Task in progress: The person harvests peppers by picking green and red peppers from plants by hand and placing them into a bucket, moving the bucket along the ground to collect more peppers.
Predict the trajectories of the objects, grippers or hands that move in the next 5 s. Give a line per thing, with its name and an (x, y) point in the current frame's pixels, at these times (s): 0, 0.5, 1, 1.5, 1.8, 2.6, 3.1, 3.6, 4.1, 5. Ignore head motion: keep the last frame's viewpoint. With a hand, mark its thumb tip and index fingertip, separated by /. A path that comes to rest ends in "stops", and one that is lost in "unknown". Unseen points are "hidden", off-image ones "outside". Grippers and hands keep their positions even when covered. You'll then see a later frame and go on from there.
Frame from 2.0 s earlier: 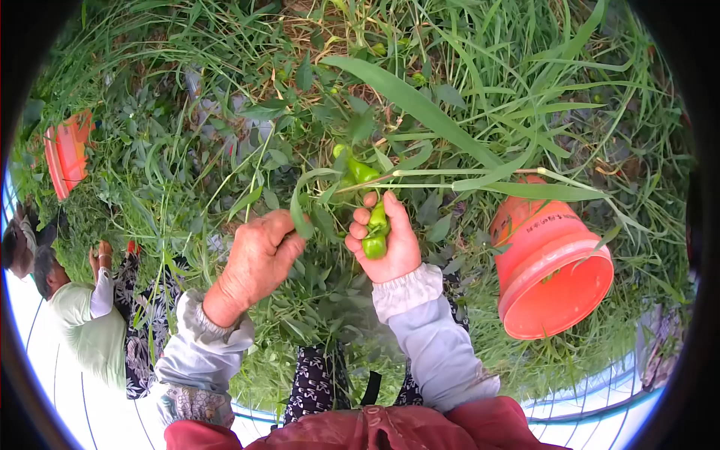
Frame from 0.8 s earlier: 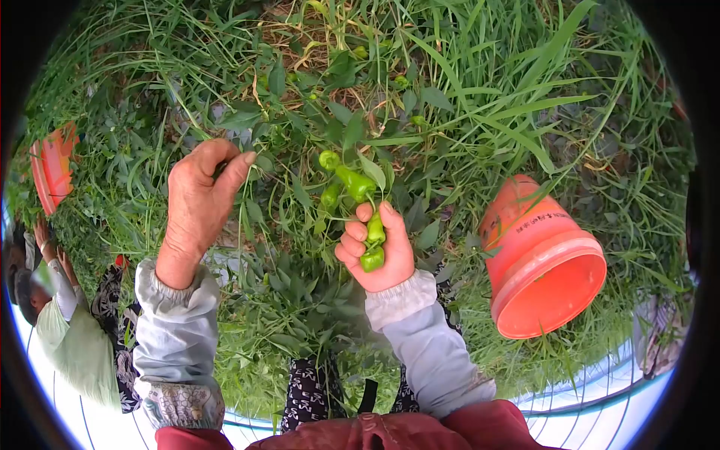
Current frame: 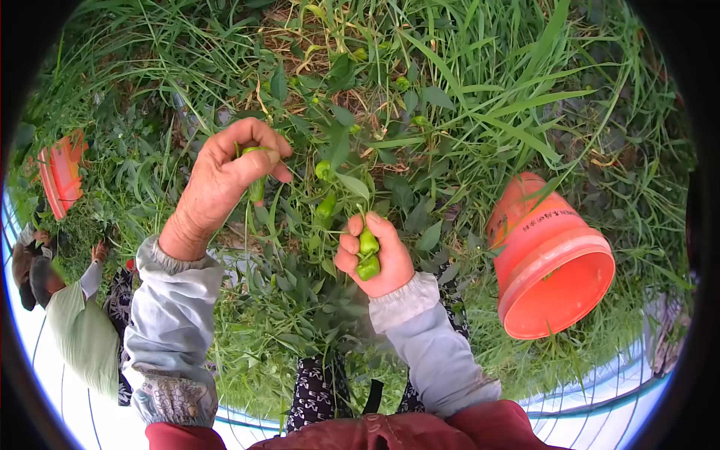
bunch of green peppers: (368, 254) (363, 258) (350, 269) (346, 279) (358, 276) (347, 274) (344, 249) (346, 256) (291, 154) (297, 165)
bunch of green peppers: (258, 174) (261, 202) (264, 225) (245, 261) (287, 247) (497, 267) (587, 269) hidden hidden hidden
left hand: (270, 159)/(280, 148) (311, 181)/(316, 156) (278, 234)/(280, 221) (260, 258)/(271, 248) (304, 260)/(319, 239) (546, 330)/(552, 305) (575, 274)/(577, 269) (299, 160)/(298, 145) (315, 192)/(307, 176) (324, 213)/(320, 200)
right hand: (373, 216)/(358, 233) (367, 221)/(354, 235) (349, 231)/(336, 248) (341, 247)/(330, 263) (357, 241)/(344, 259) (342, 243)/(321, 236) (324, 255)/(324, 229) (329, 243)/(325, 233) (278, 142)/(290, 122) (281, 159)/(285, 147)

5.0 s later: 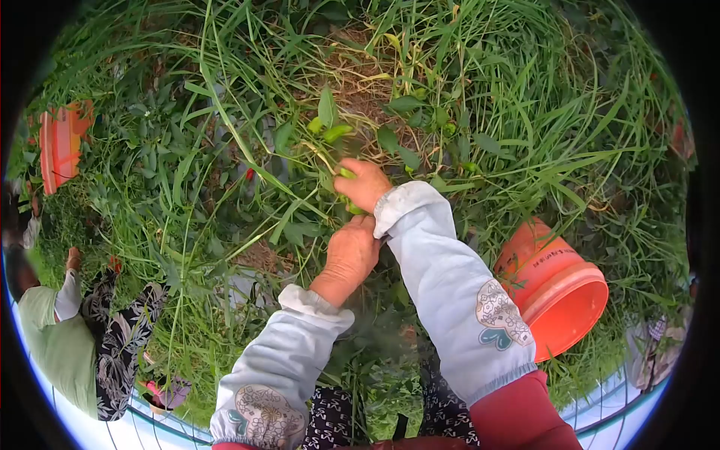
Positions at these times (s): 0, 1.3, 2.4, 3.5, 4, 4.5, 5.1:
bunch of green peppers: (350, 189) (356, 261) (376, 272) hidden (458, 228) (420, 144) (476, 213)
bunch of green peppers: (336, 133) (292, 257) (287, 228) hidden (397, 172) (421, 194) (399, 174)
left hand: (375, 240)/(372, 228) (308, 224)/(312, 219) (305, 234)/(302, 234) (440, 145)/(440, 134) (438, 183)/(437, 162) (460, 207)/(455, 190) (439, 163)/(441, 169)
right hand: (336, 180)/(336, 169) (352, 267)/(352, 251) (372, 278)/(375, 267) (362, 272)/(356, 259) (449, 209)/(446, 200) (413, 155)/(421, 141) (467, 198)/(461, 187)

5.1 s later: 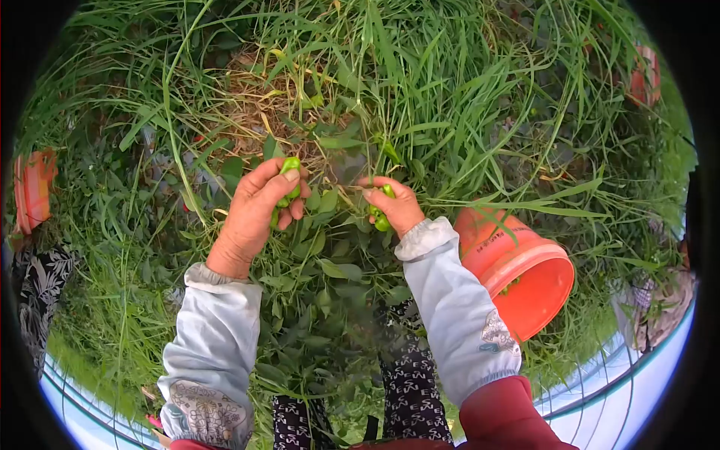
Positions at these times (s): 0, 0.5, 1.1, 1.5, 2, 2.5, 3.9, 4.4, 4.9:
bunch of green peppers: (381, 209) (366, 241) (391, 200) (384, 161) (387, 169) (397, 170) (484, 337) (520, 303) hidden
bunch of green peppers: (288, 186) (340, 191) (348, 174) (353, 166) (357, 157) (356, 207) (504, 282) hidden hidden
left hand: (292, 172)/(302, 176) (345, 199)/(346, 204) (350, 155)/(343, 138) (370, 134)/(357, 109) (361, 166)/(354, 147) (373, 194)/(372, 183) (509, 295)/(509, 278) (542, 262)/(539, 251) (400, 187)/(410, 180)
right hand: (367, 195)/(362, 185) (340, 235)/(335, 228) (375, 182)/(378, 163) (375, 136)/(376, 131) (371, 150)/(370, 145) (387, 156)/(391, 143) (477, 344)/(477, 335) (529, 310)/(526, 301) (472, 215)/(470, 203)

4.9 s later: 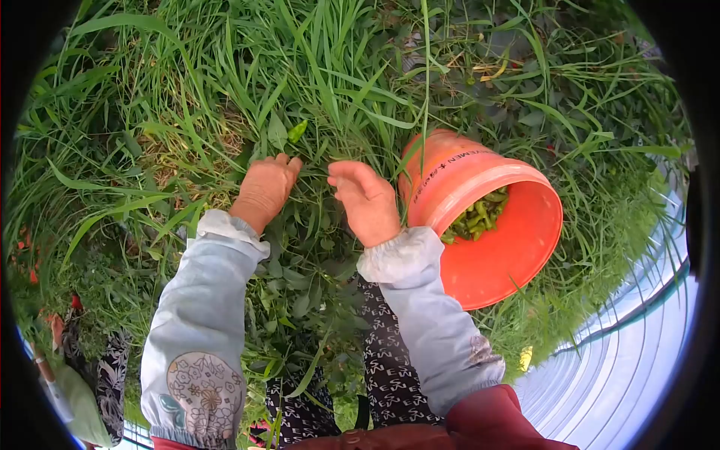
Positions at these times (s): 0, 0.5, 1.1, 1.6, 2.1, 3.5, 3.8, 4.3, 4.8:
bunch of green peppers: (297, 132) (299, 162) (252, 225) hidden hidden (231, 256) (221, 270) (234, 246) (260, 234)
bundle of grass stalks: hidden hidden hidden hidden hidden hidden hidden (234, 60) (232, 109)
left hand: (280, 180)/(288, 168) (283, 218)/(284, 207) (262, 244)/(260, 235) (179, 158)/(186, 155) (201, 146)/(196, 140) (216, 242)/(212, 223) (175, 138)/(169, 123) (244, 164)/(243, 136) (253, 227)/(246, 190)
right hand: (342, 182)/(335, 169) (287, 166)/(296, 153) (251, 229)/(246, 206) (261, 240)/(254, 216) (269, 284)/(266, 247) (230, 258)/(228, 244) (222, 272)/(217, 260) (232, 249)/(229, 239) (255, 214)/(270, 198)

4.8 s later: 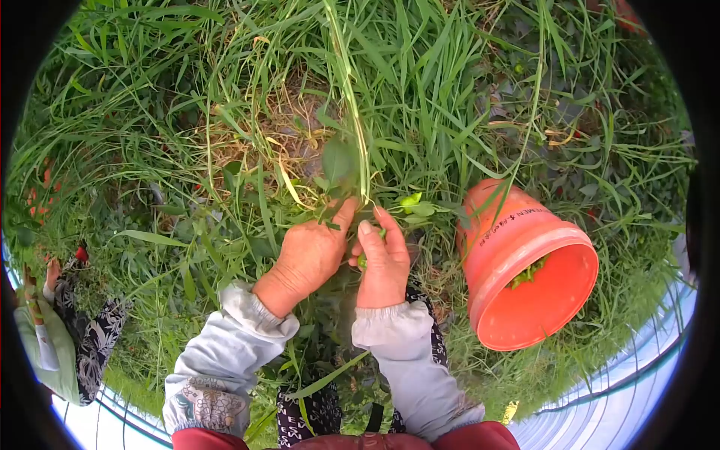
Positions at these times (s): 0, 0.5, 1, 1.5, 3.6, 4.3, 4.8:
bunch of green peppers: (369, 250) (363, 251) (370, 251) (380, 247) hidden hidden (287, 308)
bundle of grass stalks: (353, 112) (316, 140) (335, 169) (284, 174) hidden hidden hidden
left hand: (345, 239)/(349, 200) (323, 227)/(325, 214) (328, 270)/(338, 254) (303, 265)/(307, 257) (392, 205)/(395, 204) (394, 210)/(389, 205) (264, 282)/(261, 261)
right hand: (364, 228)/(372, 214) (356, 232)/(355, 225) (349, 251)/(357, 234) (384, 232)/(382, 228) (282, 355)/(270, 347) (290, 342)/(277, 332) (282, 293)/(275, 283)

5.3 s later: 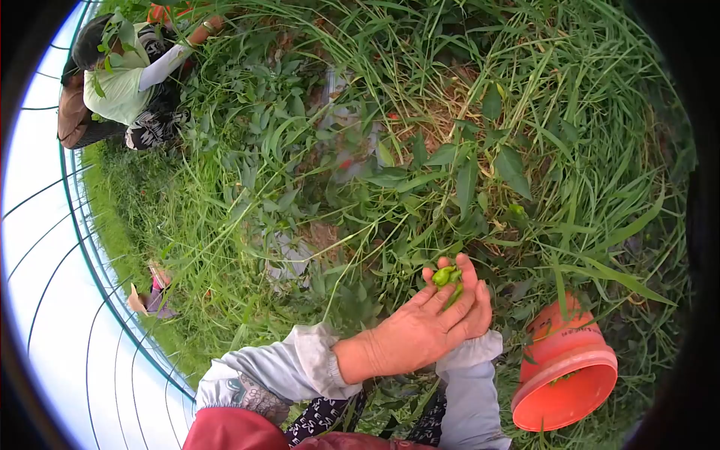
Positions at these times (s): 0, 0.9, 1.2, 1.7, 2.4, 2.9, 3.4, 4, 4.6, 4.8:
bunch of green peppers: (448, 280) (436, 300) (435, 303) (440, 363) (395, 317) (335, 270) (303, 247) (340, 223) (384, 183) (393, 177)
left hand: (446, 335)/(473, 305) (284, 239)/(285, 232) (310, 266)/(304, 253) (310, 267)/(311, 249) (323, 107)/(323, 106) (297, 97)/(297, 93) (280, 122)/(292, 115) (286, 87)/(283, 82) (364, 202)/(374, 157) (363, 208)/(381, 151)
right hand: (485, 282)/(461, 259) (449, 299)/(443, 268) (446, 303)/(439, 271) (448, 360)/(439, 329) (401, 312)/(396, 281) (335, 269)/(336, 246) (303, 243)/(308, 220) (344, 216)/(344, 192) (391, 172)/(381, 163) (404, 168)/(393, 155)

